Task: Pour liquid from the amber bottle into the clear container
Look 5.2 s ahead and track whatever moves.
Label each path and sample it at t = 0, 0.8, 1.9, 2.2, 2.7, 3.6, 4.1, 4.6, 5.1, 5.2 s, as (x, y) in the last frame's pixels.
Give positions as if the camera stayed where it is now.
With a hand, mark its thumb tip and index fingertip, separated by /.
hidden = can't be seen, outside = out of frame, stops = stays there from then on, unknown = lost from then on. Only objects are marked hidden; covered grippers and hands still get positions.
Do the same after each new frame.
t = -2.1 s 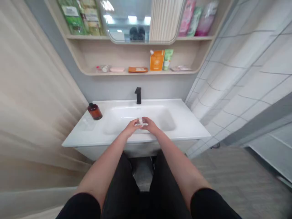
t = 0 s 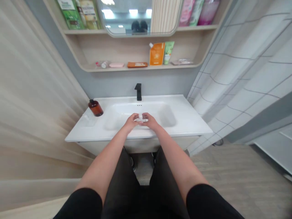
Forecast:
amber bottle: (96, 108) (96, 108) (96, 108) (96, 108) (96, 108) (96, 108) (96, 108) (128, 123) (139, 125) (139, 125)
clear square container: (141, 120) (142, 122) (143, 120) (143, 120) (142, 119) (188, 118) stops
white pump top with tube: (141, 116) (138, 117) (92, 130) (91, 132) (87, 129) stops
black bottle cap: (91, 101) (91, 101) (91, 101) (91, 101) (91, 101) (91, 101) (92, 100) (121, 115) (138, 117) (138, 117)
left hand: (142, 123)/(138, 116) (140, 118)/(139, 111) (94, 131)/(92, 130) (93, 134)/(93, 132) (90, 133)/(90, 132) (109, 113)/(109, 111) (101, 99)/(94, 102) (125, 114)/(124, 115) (138, 117)/(140, 116) (139, 117)/(139, 116)
right hand: (140, 125)/(142, 116) (139, 126)/(141, 116) (140, 123)/(143, 114) (140, 123)/(143, 115) (140, 122)/(144, 114) (181, 117)/(193, 116) (186, 117)/(198, 115) (140, 133)/(141, 119) (134, 130)/(136, 118) (135, 130)/(136, 118)

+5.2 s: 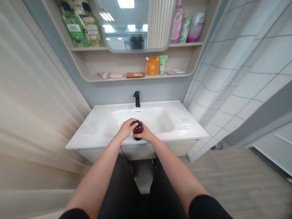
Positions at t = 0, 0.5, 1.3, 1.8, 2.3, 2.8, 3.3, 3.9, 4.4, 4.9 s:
amber bottle: (138, 131) (138, 131) (139, 132) (138, 131) (138, 130) (138, 130) (138, 129) (128, 124) (120, 123) (120, 123)
clear square container: (184, 124) (184, 124) (184, 124) (184, 124) (184, 124) (184, 124) (184, 124) (184, 124) (184, 124) (154, 122)
black bottle cap: (137, 123) (137, 124) (136, 124) (130, 118) (104, 129) (82, 138) stops
left hand: (138, 124)/(138, 122) (138, 126)/(135, 117) (139, 127)/(140, 119) (133, 120)/(132, 117) unknown
right hand: (134, 136)/(135, 124) (134, 136)/(135, 123) (134, 136)/(136, 124) (134, 137)/(136, 123) (134, 137)/(136, 123) (134, 137)/(136, 124) (134, 135)/(138, 120) (138, 126)/(140, 119) (176, 125)/(191, 119) (151, 126)/(156, 118)

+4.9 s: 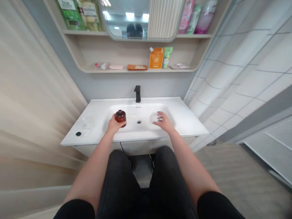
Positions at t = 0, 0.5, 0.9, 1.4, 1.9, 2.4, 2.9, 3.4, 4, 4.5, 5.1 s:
amber bottle: (120, 119) (125, 119) (128, 121) stops
clear square container: (156, 119) (142, 121) stops
left hand: (126, 123)/(120, 116) (128, 125)/(123, 117) (129, 127)/(127, 118) (128, 128)/(128, 118) stops
right hand: (153, 122)/(158, 114) (141, 127)/(141, 117) (140, 129)/(140, 119) stops

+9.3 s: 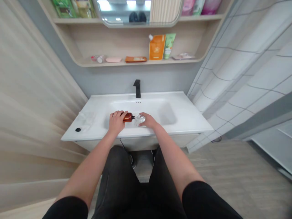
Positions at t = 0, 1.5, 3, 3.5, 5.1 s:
amber bottle: (126, 117) (126, 117) (126, 117) (126, 117) (93, 101)
left hand: (124, 120)/(127, 112) (123, 120)/(128, 112) (124, 120)/(128, 112) (124, 120)/(128, 112) (100, 103)/(87, 94)

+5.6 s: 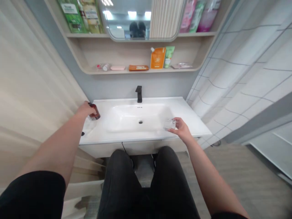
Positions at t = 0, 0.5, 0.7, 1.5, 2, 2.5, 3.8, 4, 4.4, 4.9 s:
clear square container: (170, 124) (159, 128) (156, 130) (151, 151) (150, 156) (147, 159) (146, 153) stops
white pump top with tube: (89, 131) (89, 131) (89, 132) (136, 138) (146, 148) (144, 154) (145, 146) (145, 146) (145, 144) (144, 147)
left hand: (96, 114)/(89, 107) (82, 111)/(75, 105) (90, 129)/(87, 127) (139, 145)/(141, 140) (148, 155)/(154, 149) (145, 161)/(152, 149) (145, 151)/(152, 144) (146, 152)/(152, 144) (146, 151)/(149, 136) (147, 154)/(147, 144)
right hand: (167, 129)/(173, 121) (157, 133)/(162, 123) (154, 136)/(159, 126) (149, 160)/(154, 142) (146, 166)/(150, 147) (144, 172)/(147, 149) (145, 161)/(148, 141) (146, 162)/(148, 141) (147, 164)/(149, 142) (146, 166)/(147, 142)

